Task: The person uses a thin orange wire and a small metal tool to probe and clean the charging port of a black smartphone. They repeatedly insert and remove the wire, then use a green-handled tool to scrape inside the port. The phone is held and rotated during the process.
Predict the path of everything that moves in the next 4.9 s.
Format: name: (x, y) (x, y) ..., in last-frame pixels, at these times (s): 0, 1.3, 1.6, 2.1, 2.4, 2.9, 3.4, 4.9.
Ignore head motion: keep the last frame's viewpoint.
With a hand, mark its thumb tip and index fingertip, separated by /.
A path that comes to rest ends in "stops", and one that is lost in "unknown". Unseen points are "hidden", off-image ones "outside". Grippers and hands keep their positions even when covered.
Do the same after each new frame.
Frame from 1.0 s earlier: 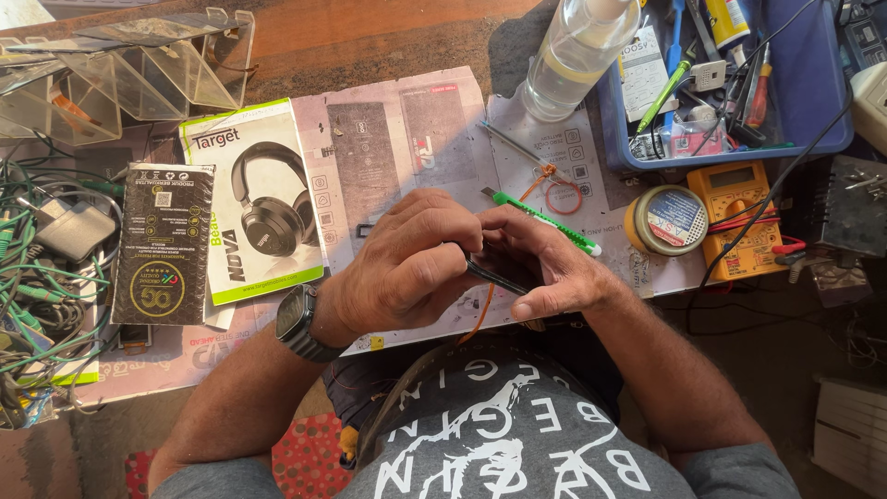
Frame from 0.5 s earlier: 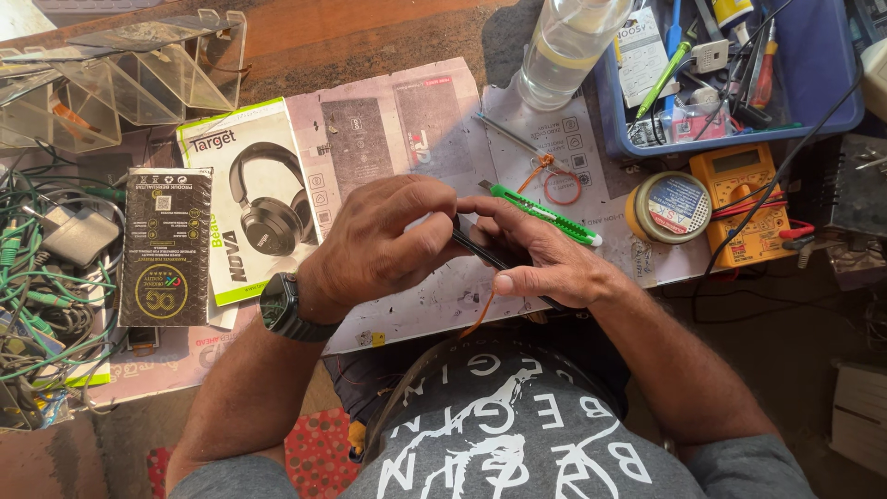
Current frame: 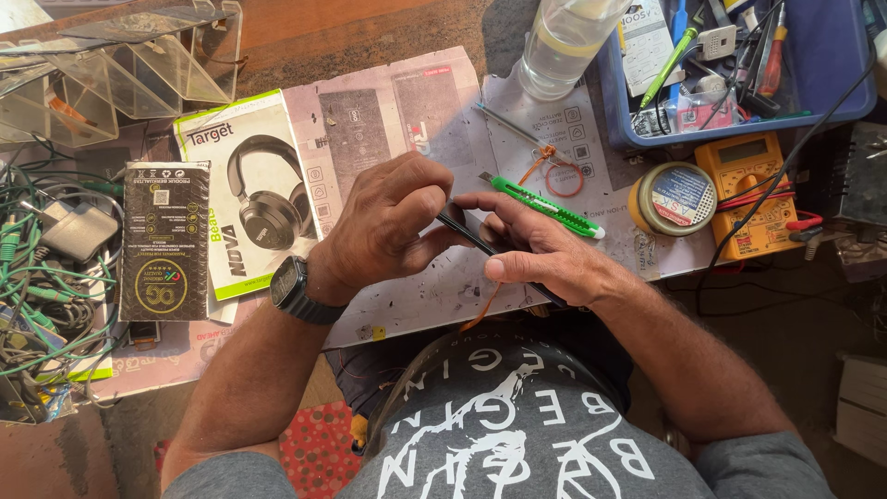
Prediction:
black smartphone: (493, 254) (488, 248) (489, 251) (489, 258) (488, 249) (467, 238) (467, 225) (497, 251)
left hand: (473, 244)/(432, 213) (478, 260)/(453, 217) (500, 279)/(471, 235) (499, 286)/(472, 246) (509, 298)/(492, 259) (527, 318)/(500, 288) (524, 311)/(511, 295) (476, 251)/(471, 245)
right hand: (490, 274)/(461, 206) (496, 224)/(460, 204) (493, 224)/(460, 201) (496, 228)/(461, 205) (489, 229)/(460, 203) (472, 227)/(453, 188) (475, 223)/(458, 182) (499, 268)/(469, 193)

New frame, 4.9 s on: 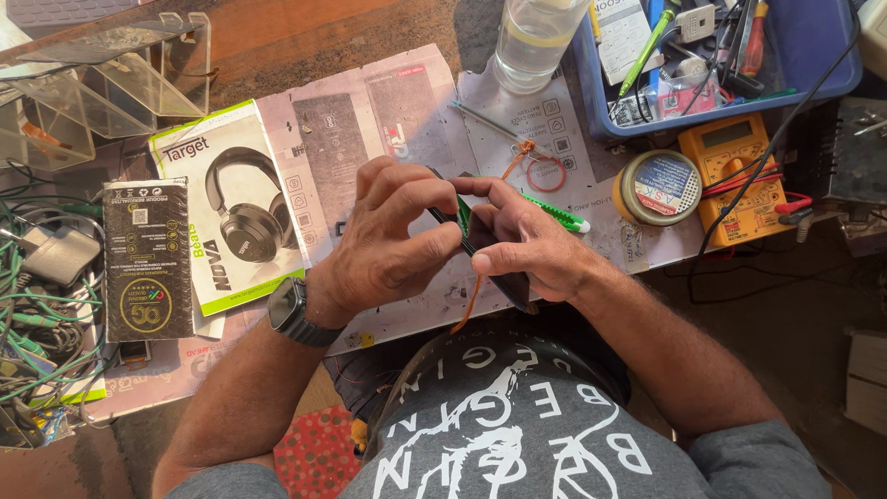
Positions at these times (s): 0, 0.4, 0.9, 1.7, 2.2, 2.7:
left hand: (457, 246)/(449, 241) (457, 249)/(442, 240) (467, 257)/(429, 231) (461, 254)/(409, 217) (460, 262)/(399, 217) (447, 241)/(400, 184)
right hand: (479, 263)/(450, 188) (473, 262)/(453, 185) (474, 267)/(452, 188) (481, 281)/(444, 203) (488, 284)/(444, 210) (512, 274)/(458, 195)

